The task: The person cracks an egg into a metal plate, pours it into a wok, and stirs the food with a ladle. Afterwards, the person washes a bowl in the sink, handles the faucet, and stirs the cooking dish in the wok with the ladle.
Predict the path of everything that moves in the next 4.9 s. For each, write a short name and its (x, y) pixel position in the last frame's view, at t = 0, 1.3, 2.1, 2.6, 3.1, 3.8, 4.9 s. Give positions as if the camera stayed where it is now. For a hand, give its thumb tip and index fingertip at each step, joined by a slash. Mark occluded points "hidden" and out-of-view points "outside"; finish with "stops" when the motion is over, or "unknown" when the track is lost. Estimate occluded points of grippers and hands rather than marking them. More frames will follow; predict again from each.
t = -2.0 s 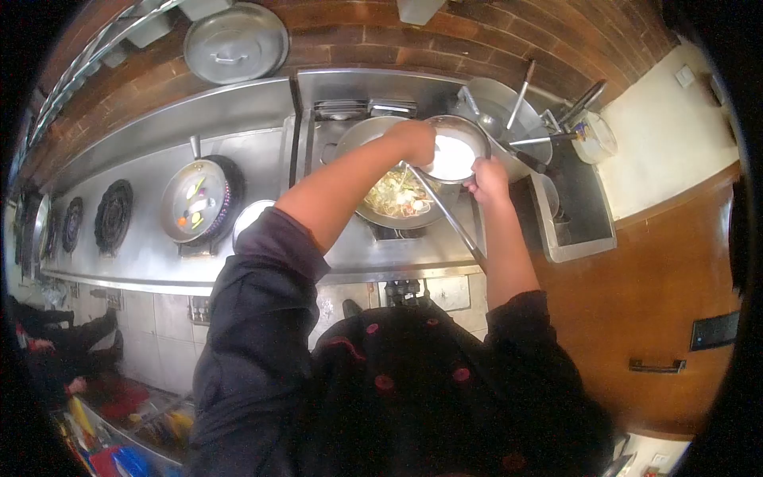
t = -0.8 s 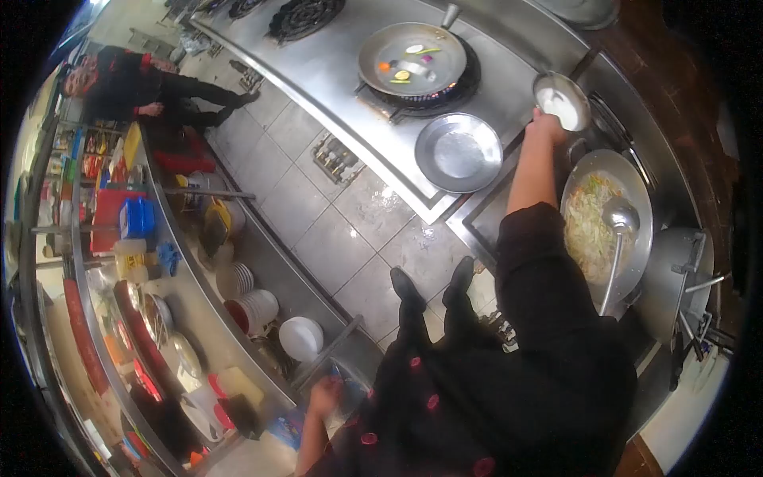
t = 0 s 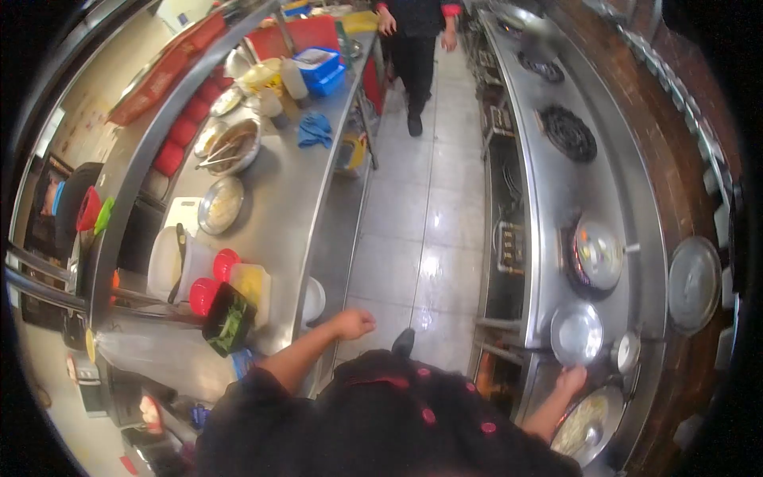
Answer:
shallow round metal plate: (576, 334) (283, 209) (278, 202) (275, 196) stops
white egg: hidden hidden hidden (83, 99) (242, 141) (315, 157) (316, 171)
right hand: (581, 360)/(579, 360) (309, 183)/(311, 192) unknown

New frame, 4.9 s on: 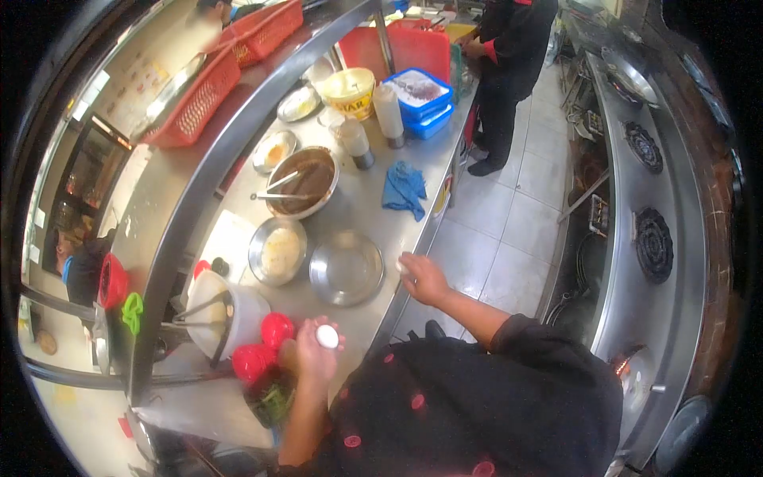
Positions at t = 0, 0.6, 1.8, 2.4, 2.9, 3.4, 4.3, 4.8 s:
white egg: (403, 265) (351, 268) hidden (314, 256) (261, 322) (256, 464) hidden hidden
white egg: (327, 336) (330, 282) hidden hidden (318, 317) (352, 276) (400, 266) (381, 258)
left hand: (304, 321)/(322, 319) (346, 279)/(338, 264) (332, 262)/(328, 272) (322, 263)/(309, 249) (276, 327)/(249, 321) (257, 460)/(255, 466) (335, 421)/(330, 410) (344, 319)/(335, 302)
right hand: (406, 278)/(401, 259) (350, 266)/(349, 265) (338, 276)/(332, 264) (321, 258)/(316, 247) (307, 299)/(298, 302) (344, 267)/(337, 264) (407, 273)/(400, 257) (383, 268)/(375, 255)

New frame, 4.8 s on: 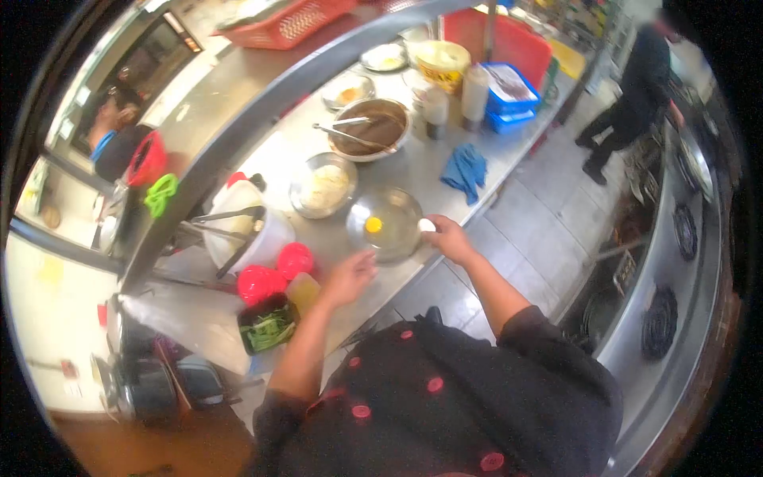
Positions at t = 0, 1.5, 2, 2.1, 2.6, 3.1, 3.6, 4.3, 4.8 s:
shallow round metal plate: (385, 224) (385, 224) (385, 224) (385, 224) (385, 224) (385, 224) (384, 224) (403, 223) (503, 307)
white egg: (427, 225) (371, 189) (165, 338) (146, 379) hidden hidden hidden hidden hidden
left hand: (373, 270)/(370, 251) (372, 198)/(364, 177) (169, 353)/(152, 322) (147, 395)/(134, 368) (285, 395)/(276, 396) (327, 375)/(331, 367) (380, 250)/(384, 241) (393, 255)/(385, 247) (457, 314)/(461, 309)
right hand: (426, 236)/(422, 221) (375, 195)/(373, 181) (475, 201)/(472, 199) (496, 225)/(492, 222) (451, 337)/(453, 342) (451, 368)/(450, 373) (480, 387)/(473, 393) (457, 464)/(450, 460) outside

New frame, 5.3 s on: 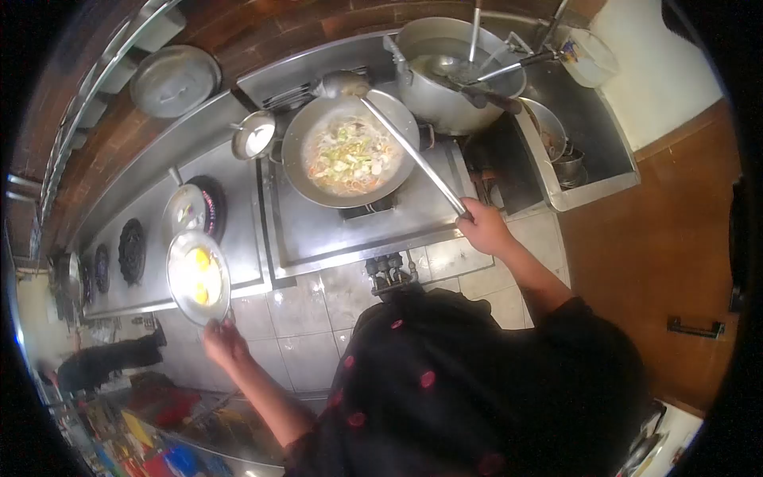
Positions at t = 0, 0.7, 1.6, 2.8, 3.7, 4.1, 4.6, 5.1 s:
shallow round metal plate: (198, 277) (284, 152) (305, 144) (303, 144) (297, 151) (294, 152) (304, 140) (303, 141)
long-handled metal ladle: (399, 141) (377, 135) (389, 146) (396, 129) (338, 178) (360, 187) (359, 169) (367, 148)
left hand: (212, 320)/(214, 315) (278, 190)/(273, 181) (298, 182)/(296, 175) (293, 182)/(290, 174) (294, 181)/(293, 177) (293, 180)/(293, 180) (295, 178)/(293, 169) (300, 173)/(298, 169)
right hand: (462, 219)/(463, 213) (485, 232)/(470, 217) (498, 209)/(483, 192) (503, 202)/(488, 182) (480, 209)/(478, 211) (497, 211)/(489, 209) (491, 214)/(475, 199) (484, 199)/(467, 190)

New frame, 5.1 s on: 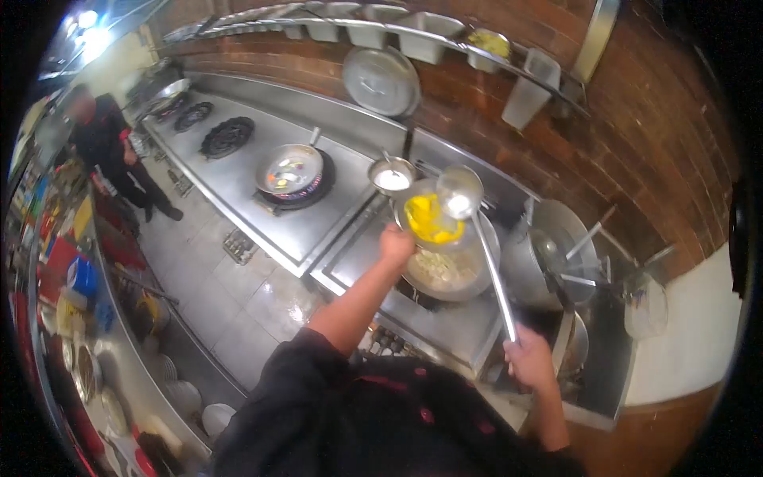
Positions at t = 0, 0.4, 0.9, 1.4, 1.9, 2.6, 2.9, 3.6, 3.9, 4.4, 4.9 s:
long-handled metal ladle: (489, 259) (481, 270) (487, 259) (486, 269) (483, 262) (481, 258) (478, 263) (498, 265) (494, 267) (484, 273) (501, 268)
right hand: (510, 346)/(504, 334) (518, 355)/(509, 344) (515, 343)/(508, 333) (525, 350)/(519, 337) (519, 347)/(514, 329) (524, 347)/(521, 336) (522, 351)/(519, 335) (526, 355)/(525, 336) (528, 354)/(527, 334) (517, 357)/(517, 339) (514, 357)/(517, 340)

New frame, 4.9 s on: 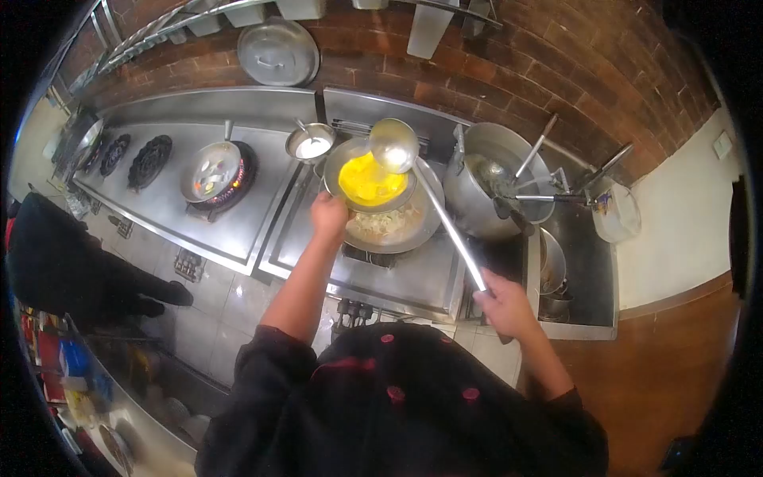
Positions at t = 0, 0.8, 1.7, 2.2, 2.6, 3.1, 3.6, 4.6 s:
shallow round metal plate: (370, 175) (365, 172) (344, 178) (325, 183) (323, 189) (305, 187) (310, 188) (379, 163)
long-handled metal ladle: (438, 207) (423, 215) (418, 239) (448, 245) (447, 228) (407, 199) (415, 203) (460, 213)
left hand: (342, 198)/(344, 192) (340, 193)/(342, 186) (327, 200)/(327, 197) (301, 208)/(300, 202) (299, 216)/(300, 207) (281, 217)/(281, 211) (283, 212)/(283, 208) (350, 170)/(351, 169)
right hand: (479, 298)/(478, 279) (482, 309)/(482, 286) (471, 311)/(456, 301) (488, 322)/(479, 315) (464, 292)/(459, 281) (431, 263)/(429, 251) (445, 278)/(449, 259) (470, 306)/(481, 285)

